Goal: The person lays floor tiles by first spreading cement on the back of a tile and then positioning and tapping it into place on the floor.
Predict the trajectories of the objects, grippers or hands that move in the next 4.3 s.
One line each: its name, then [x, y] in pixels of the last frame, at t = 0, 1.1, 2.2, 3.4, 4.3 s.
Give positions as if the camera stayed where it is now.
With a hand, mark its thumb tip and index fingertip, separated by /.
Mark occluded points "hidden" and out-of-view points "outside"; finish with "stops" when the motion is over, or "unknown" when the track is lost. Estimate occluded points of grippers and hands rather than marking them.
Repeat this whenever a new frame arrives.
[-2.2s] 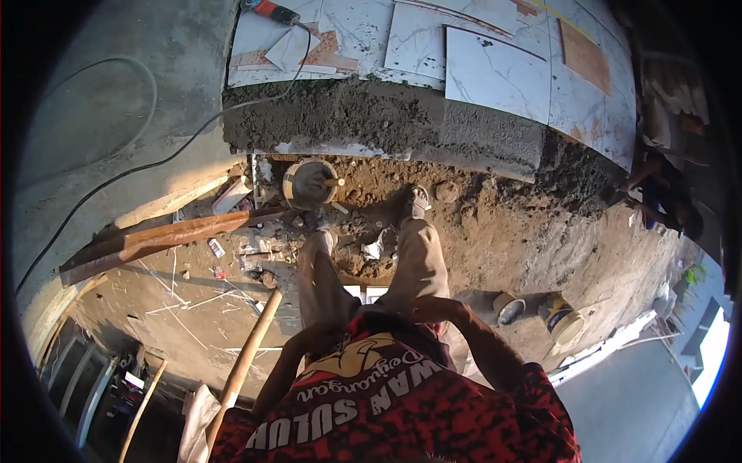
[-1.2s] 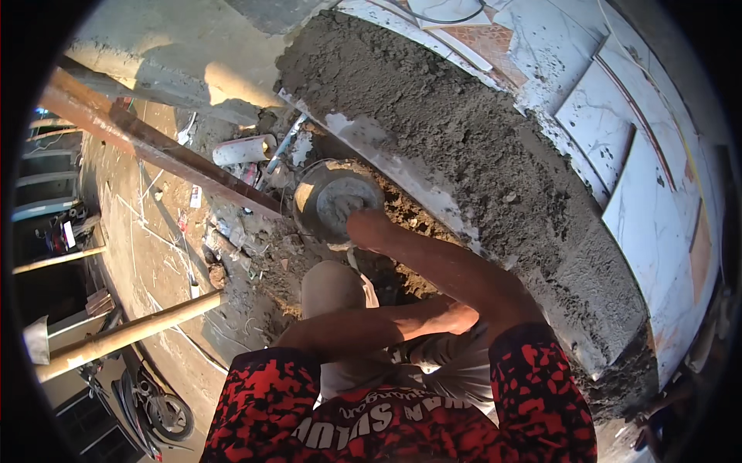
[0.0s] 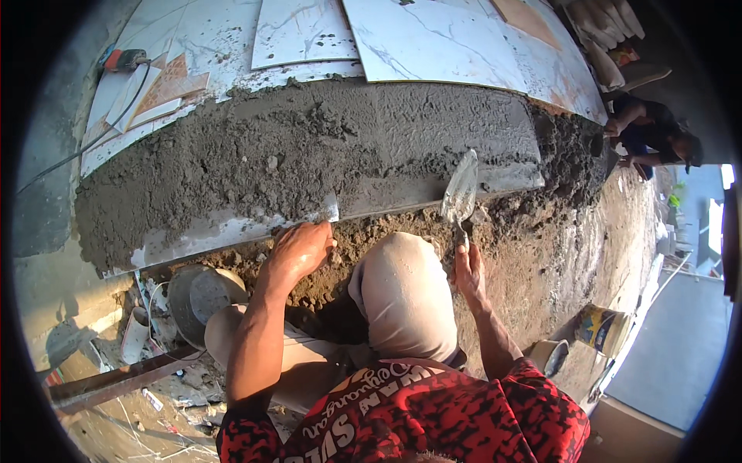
pointed trowel with wooden handle: [460, 197] [386, 149] [373, 115] [537, 59] [618, 166]
large white marble-pattern tile with brown back: [435, 41] [435, 41] [435, 41] [437, 41] [501, 150]
left hand: [330, 242]/[324, 238] [240, 173]/[240, 173] [345, 209]/[337, 208] [344, 70]/[331, 66] [362, 180]/[354, 165]
right hand: [461, 247]/[457, 248] [411, 182]/[409, 175] [405, 180]/[412, 159] [515, 79]/[524, 81] [582, 192]/[589, 187]

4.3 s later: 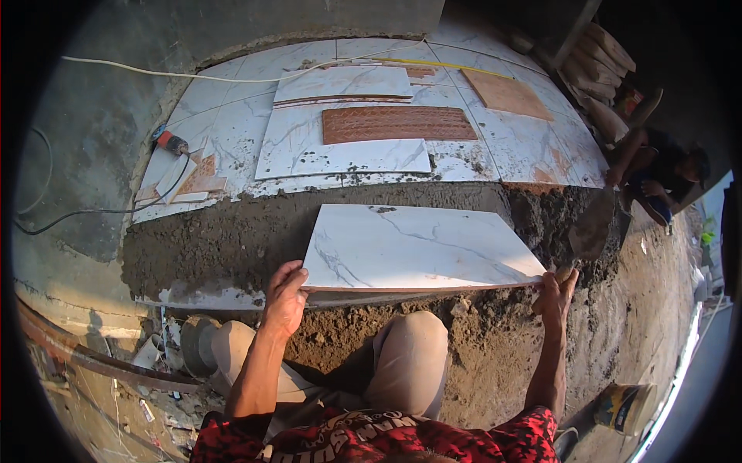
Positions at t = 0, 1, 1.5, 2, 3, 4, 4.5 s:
pointed trowel with wooden handle: [588, 234] [573, 134] [519, 162] [562, 199] [517, 397] [540, 423] outside
large white marble-pattern tile with brown back: [417, 247] [414, 212] [408, 249] [411, 256] [415, 254] [408, 249] [407, 242]
left hand: [304, 272]/[303, 261] [294, 165]/[297, 181] [320, 213]/[317, 227] [318, 224]/[316, 225] [336, 278]/[340, 270] [334, 279]/[335, 268] [267, 251]/[263, 240]
right hand: [549, 273]/[560, 266] [542, 153]/[551, 157] [496, 186]/[511, 188] [528, 229]/[535, 230] [485, 417]/[494, 417] [527, 417]/[522, 421] [544, 461]/[541, 459]

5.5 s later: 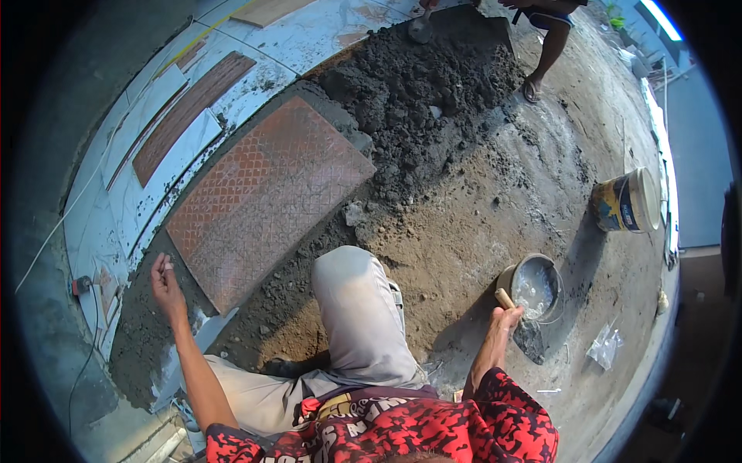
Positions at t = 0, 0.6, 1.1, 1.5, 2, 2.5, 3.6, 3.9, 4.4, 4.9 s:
pointed trowel with wooden handle: [524, 332] [515, 337] [532, 320] [547, 310] [542, 290] [551, 269] [542, 240] [537, 234] [536, 229] [540, 207]
large white marble-pattern tile with brown back: [267, 199] [296, 192] [269, 195] [281, 194] [271, 196] [276, 194] [272, 197] [272, 197] [278, 193] [278, 182]
small bucket of wet cement: [530, 288] [513, 289] [483, 285] [497, 284] [483, 273] [484, 264] [473, 254] [469, 253] [474, 253] [476, 231]
left hand: [167, 265]/[163, 254] [194, 255]/[192, 243] [190, 262]/[187, 250] [199, 255]/[197, 242] [203, 254]/[201, 241] [203, 253]/[202, 240] [202, 253]/[201, 241] [201, 254]/[200, 241] [206, 256]/[203, 245] [209, 248]/[205, 238]
right hand: [522, 305]/[513, 305] [492, 309]/[488, 307] [502, 342]/[507, 344] [522, 307]/[527, 314] [513, 296]/[522, 301] [511, 275]/[523, 278] [505, 254]/[519, 257] [500, 252]/[514, 253] [498, 244]/[508, 250] [469, 181]/[478, 194]

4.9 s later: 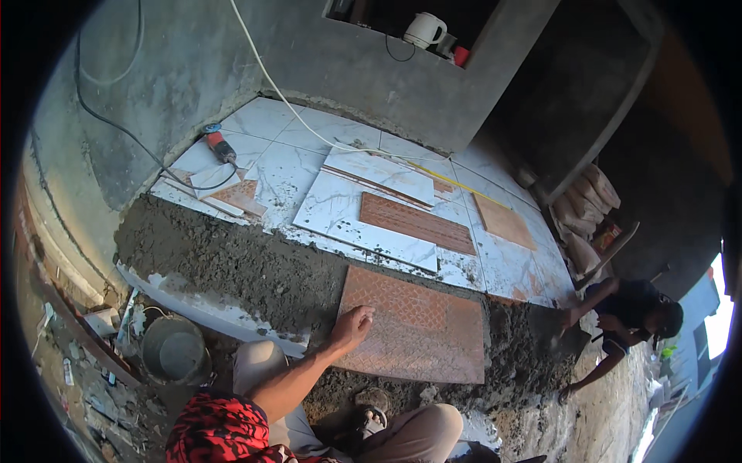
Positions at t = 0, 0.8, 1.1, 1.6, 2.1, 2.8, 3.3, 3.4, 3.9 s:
pointed trowel with wooden handle: [531, 460] outside outside outside outside outside outside stops
small bucket of wet cement: [478, 455] outside [461, 462] outside stops
left hand: [370, 318]/[370, 308] [374, 315]/[376, 306] [360, 306]/[361, 299] [358, 303]/[360, 295] [349, 298]/[349, 291] [351, 303]/[352, 295] [350, 306]/[350, 296] stops
right hand: [502, 424]/[498, 435] [487, 439]/[494, 442] outside outside outside outside outside outside outside

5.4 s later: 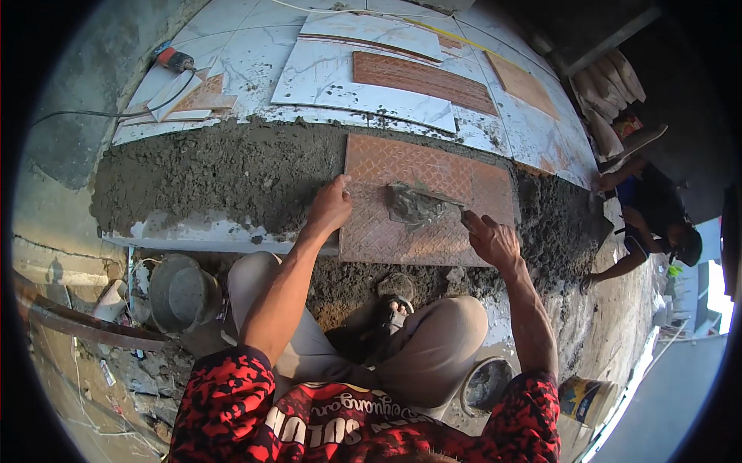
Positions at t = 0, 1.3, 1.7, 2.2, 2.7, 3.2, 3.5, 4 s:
pointed trowel with wooden handle: [427, 199] [482, 222] [462, 234] [494, 214] [495, 236] [512, 236] [491, 253] [487, 298]
right hand: [473, 236]/[469, 216] [492, 271]/[501, 251] [485, 263]/[484, 268] [514, 243]/[502, 248] [513, 262]/[511, 268] [523, 277]/[523, 278] [473, 288]/[480, 286] [465, 334]/[473, 329]

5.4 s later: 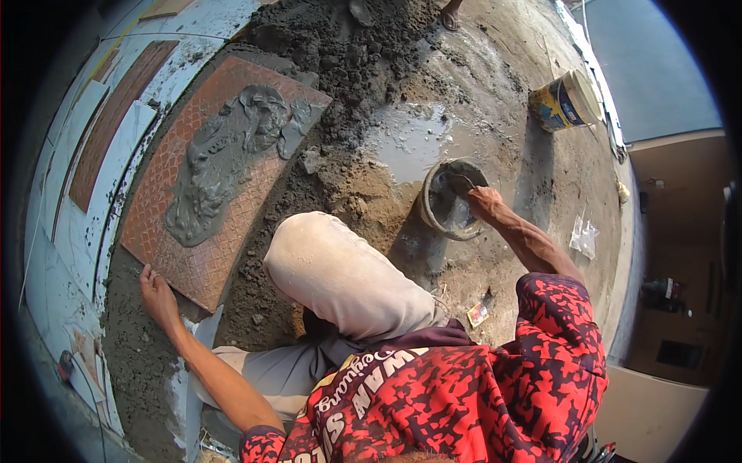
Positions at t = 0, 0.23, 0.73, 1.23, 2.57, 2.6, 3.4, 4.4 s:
pointed trowel with wooden handle: [461, 189] [451, 196] [452, 222] [347, 155] [345, 152] [343, 146] [273, 119] [303, 121]
large white marble-pattern tile with brown back: [217, 174] [220, 172] [221, 175] [215, 179] [212, 180] [210, 181] stops
left hand: [155, 276]/[148, 264] [154, 275]/[148, 262] [158, 278]/[150, 265] [161, 275]/[153, 263] [165, 269]/[157, 257] stops
right hand: [478, 203]/[478, 204] [474, 202]/[477, 205] [477, 238]/[477, 245] [399, 191]/[393, 178] [392, 178]/[392, 163] [395, 174]/[394, 158] [323, 116]/[338, 120] [335, 132]/[335, 153]

